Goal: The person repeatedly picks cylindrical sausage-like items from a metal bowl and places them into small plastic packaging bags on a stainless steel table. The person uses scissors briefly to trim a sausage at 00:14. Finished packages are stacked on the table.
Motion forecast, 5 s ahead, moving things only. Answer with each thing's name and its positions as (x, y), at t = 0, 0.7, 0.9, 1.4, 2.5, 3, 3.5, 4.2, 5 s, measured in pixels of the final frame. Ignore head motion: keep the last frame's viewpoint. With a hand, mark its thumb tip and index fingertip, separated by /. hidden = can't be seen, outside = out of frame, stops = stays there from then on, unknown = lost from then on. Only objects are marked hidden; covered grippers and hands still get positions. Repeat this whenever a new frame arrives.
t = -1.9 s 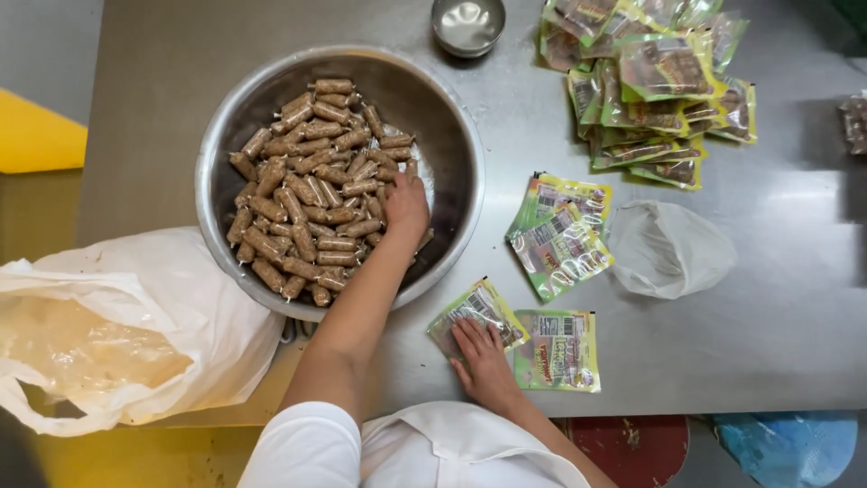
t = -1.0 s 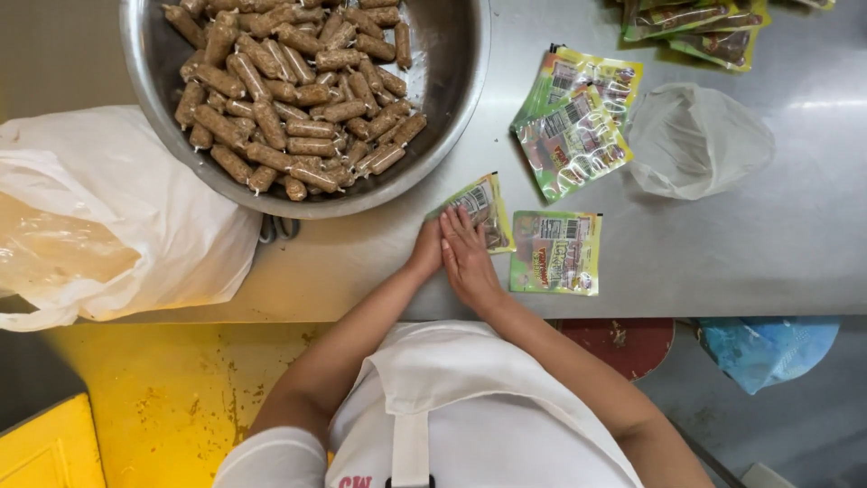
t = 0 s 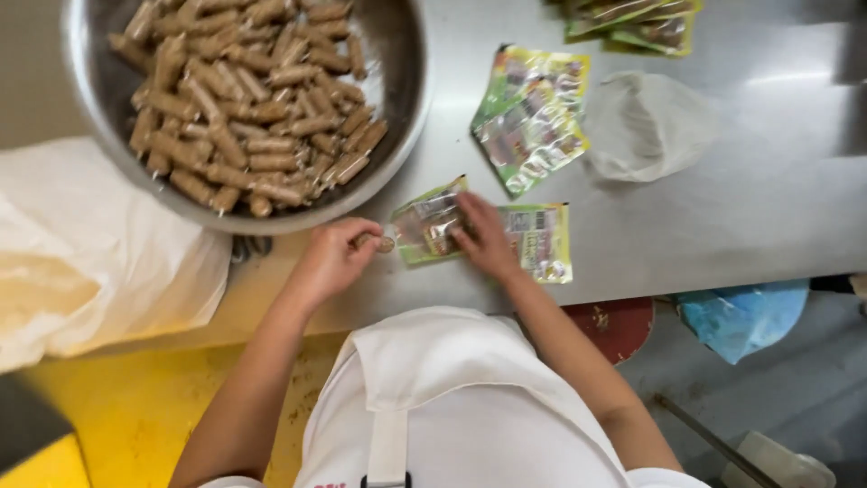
green and yellow plastic pouch: (431, 224) (454, 204) (495, 170) outside outside outside outside hidden hidden
green and yellow plastic pouch: (531, 140) (531, 140) (531, 140) (531, 140) (542, 118) (535, 123) (526, 174) (493, 209) (443, 234)
short brown sausage: (378, 244) (440, 223) hidden hidden hidden hidden hidden hidden hidden
handful of brown sausages: hidden hidden hidden hidden outside (415, 75) (476, 190) (480, 218) hidden
left hand: (378, 243)/(382, 234) (442, 225)/(446, 210) (444, 190)/(458, 184) (385, 133)/(393, 125) (338, 13)/outside (437, 84)/(426, 45) (481, 203)/(450, 144) (463, 259)/(456, 220) (317, 125)/(316, 114)
right hand: (453, 232)/(457, 196) (450, 247)/(450, 215) (539, 166)/(533, 157) outside (505, 142)/(506, 140) (517, 131)/(523, 124) (524, 191)/(521, 186) (444, 263)/(440, 258) (449, 259)/(441, 231)

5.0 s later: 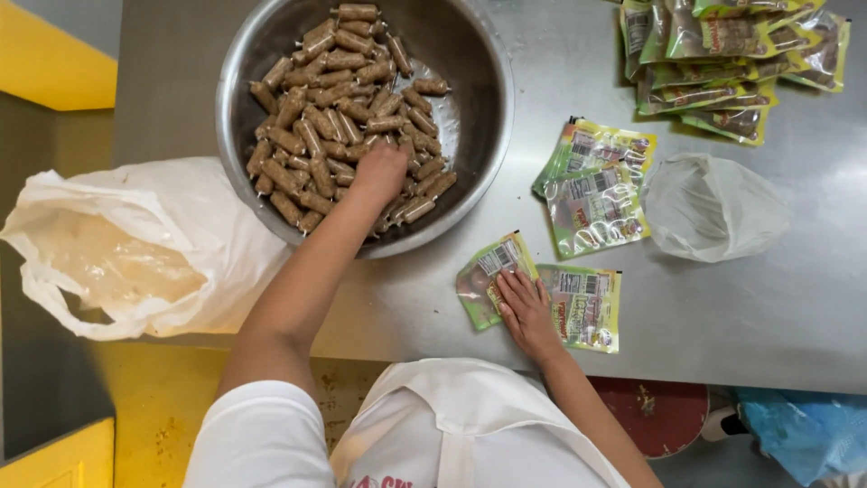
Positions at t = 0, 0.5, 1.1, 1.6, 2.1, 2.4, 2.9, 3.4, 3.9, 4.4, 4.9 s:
green and yellow plastic pouch: (496, 281) (497, 270) (501, 274) (497, 274) (492, 274) (491, 274) (495, 254) (551, 234) outside stops
handful of brown sausages: (390, 144) (440, 176) (423, 274) (482, 275) hidden hidden hidden hidden hidden hidden hidden
short brown sausage: hidden hidden hidden hidden (448, 184) (431, 280) (469, 260) hidden hidden hidden hidden
handful of brown sausages: hidden hidden hidden hidden hidden hidden hidden hidden hidden (428, 67) (411, 53)
left hand: (401, 167)/(402, 158) (449, 184)/(451, 174) (420, 279)/(420, 241) (483, 264)/(486, 266) (451, 197)/(451, 188) (435, 281)/(440, 267) (476, 266)/(477, 247) (478, 247)/(491, 230) (452, 159)/(465, 149) (427, 80)/(431, 67) (421, 57)/(403, 47)
right hand: (500, 305)/(496, 277) (464, 313)/(475, 276) (470, 299)/(475, 270) (506, 281)/(502, 267) (505, 289)/(504, 267) (498, 302)/(526, 249) (474, 313)/(483, 265) (588, 238)/(585, 220) (717, 27)/outside (539, 208)/(552, 197) (578, 205)/(575, 205)

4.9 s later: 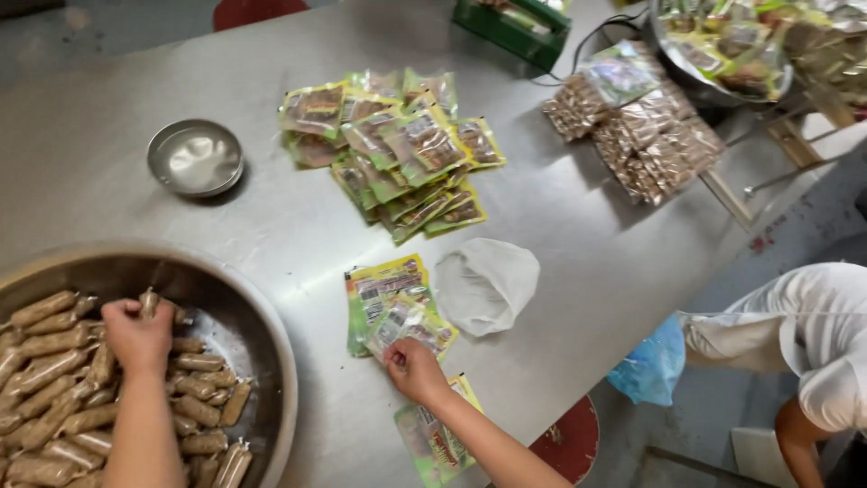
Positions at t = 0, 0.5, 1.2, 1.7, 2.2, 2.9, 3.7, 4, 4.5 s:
green and yellow plastic pouch: (410, 329) (378, 385) (394, 407) (381, 406) (371, 420) stops
short brown sausage: hidden hidden hidden hidden hidden (62, 335) outside outside outside
handful of brown sausages: (149, 306) (354, 425) outside (382, 434) hidden hidden hidden hidden hidden
left hand: (164, 304)/(136, 306) (380, 431)/(345, 406) outside (346, 455)/(364, 444) outside outside outside outside outside
right hand: (391, 362)/(389, 365) (380, 434)/(370, 422) outside outside (231, 421)/(210, 427) (38, 344)/(65, 335) outside outside outside

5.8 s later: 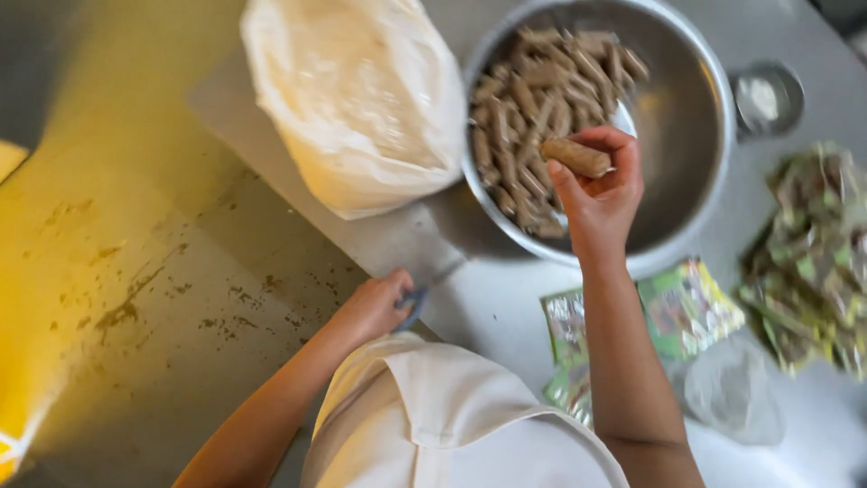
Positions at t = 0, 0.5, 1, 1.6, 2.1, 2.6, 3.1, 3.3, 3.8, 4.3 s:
green and yellow plastic pouch: (566, 325) (566, 325) (587, 307) (579, 313) (576, 310) (559, 314) (573, 323) (566, 321) (567, 317) (583, 320)
blue-handled scissors: (417, 297) (423, 234) stops
short brown sausage: (576, 157) (549, 328) (576, 316) hidden hidden hidden hidden hidden hidden hidden
handful of brown sausages: hidden hidden hidden (592, 178) (574, 297) (572, 315) (614, 324) hidden hidden hidden
short brown sausage: hidden hidden hidden hidden hidden hidden hidden (625, 190) (584, 303) (607, 321)
left hand: (411, 312)/(410, 292) (547, 336)/(555, 316) (580, 327)/(577, 310) (600, 192)/(587, 188) (585, 313)/(584, 301) (591, 313)/(583, 308) (610, 331)/(602, 334) (618, 214)/(619, 198) (583, 306)/(592, 300) (620, 316)/(606, 323)
right hand: (553, 159)/(591, 133) (537, 342)/(565, 316) (595, 324)/(609, 299) (602, 320)/(601, 296) (591, 314)/(603, 292) (611, 329)/(619, 314) (612, 336)/(613, 319) (612, 338)/(620, 317) (602, 353)/(654, 323) (578, 348)/(620, 323)

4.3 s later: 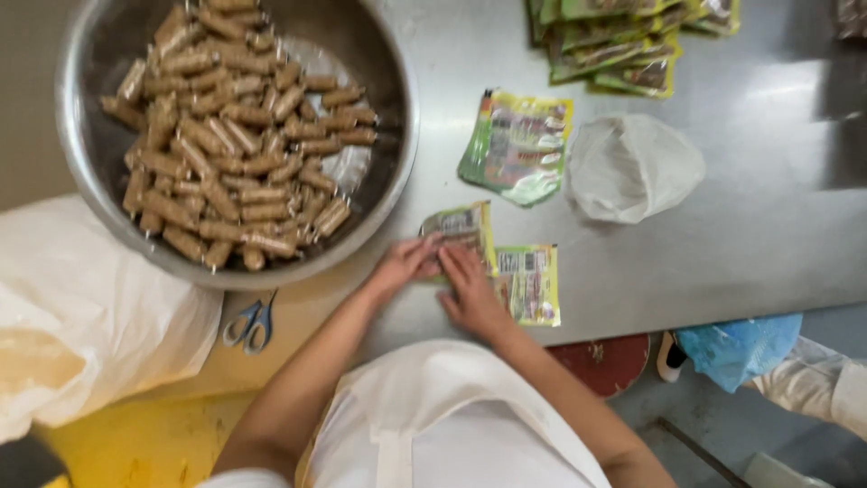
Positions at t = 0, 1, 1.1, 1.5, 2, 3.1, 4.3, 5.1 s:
green and yellow plastic pouch: (458, 240) outside outside stops
green and yellow plastic pouch: (519, 145) (519, 145) (519, 145) (518, 142) (435, 261) (467, 253) (455, 195) (451, 257)
handful of brown sausages: hidden hidden hidden hidden hidden (116, 101) (445, 219) (445, 266)
left hand: (440, 239)/(448, 246) (406, 271)/(407, 263) (404, 273)/(403, 269) (399, 283)/(401, 277) (407, 297)/(401, 251) (145, 123)/(153, 105) (458, 235)/(450, 211) (455, 272)/(467, 264)
right hand: (438, 295)/(437, 251) outside (570, 30)/outside (516, 164)/(517, 161) (479, 283)/(460, 256) (439, 277)/(442, 283) (462, 192)/(456, 185) (441, 299)/(437, 268)

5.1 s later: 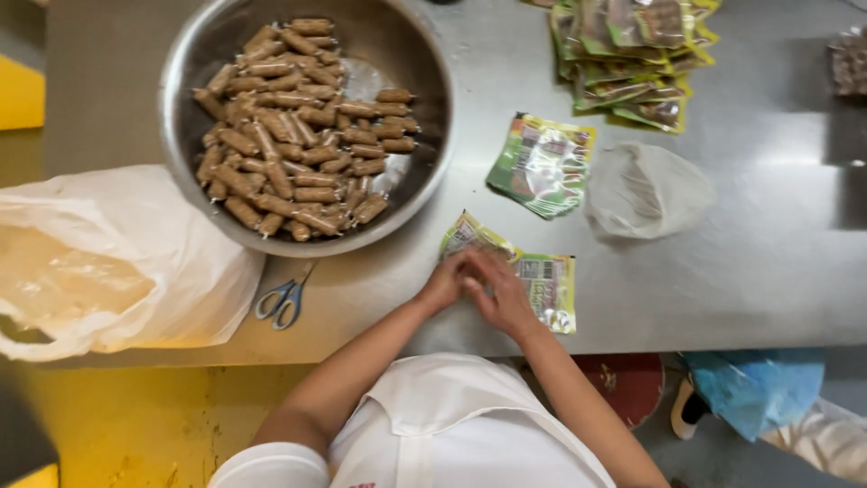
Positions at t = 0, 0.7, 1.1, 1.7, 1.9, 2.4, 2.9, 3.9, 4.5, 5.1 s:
green and yellow plastic pouch: (477, 248) (473, 253) (473, 244) (463, 255) (469, 251) (467, 256) (462, 254) (485, 244) (650, 23) (660, 11)
green and yellow plastic pouch: (545, 164) (545, 164) (545, 164) (545, 164) (545, 164) (545, 164) (545, 164) (545, 164) (545, 164) (558, 150)
handful of brown sausages: hidden (396, 98) (402, 98) (442, 264) (453, 259) hidden hidden hidden hidden hidden
short brown sausage: hidden hidden hidden hidden hidden (407, 134) (400, 284) hidden hidden hidden
left hand: (477, 267)/(489, 260) (391, 102)/(394, 97) (405, 103)/(407, 95) (449, 276)/(454, 259) (450, 256)/(458, 255) (408, 141)/(408, 135) (391, 285)/(401, 271) (454, 262)/(465, 258) (406, 181)/(415, 168) (390, 86)/(400, 80)
right hand: (466, 280)/(465, 251) (474, 280)/(465, 257) (445, 287)/(460, 243) (436, 274)/(431, 247) (445, 272)/(441, 246) (467, 269)/(464, 249) (478, 282)/(492, 228) (486, 269)/(482, 268) (619, 51)/(623, 33) (549, 180)/(545, 174)

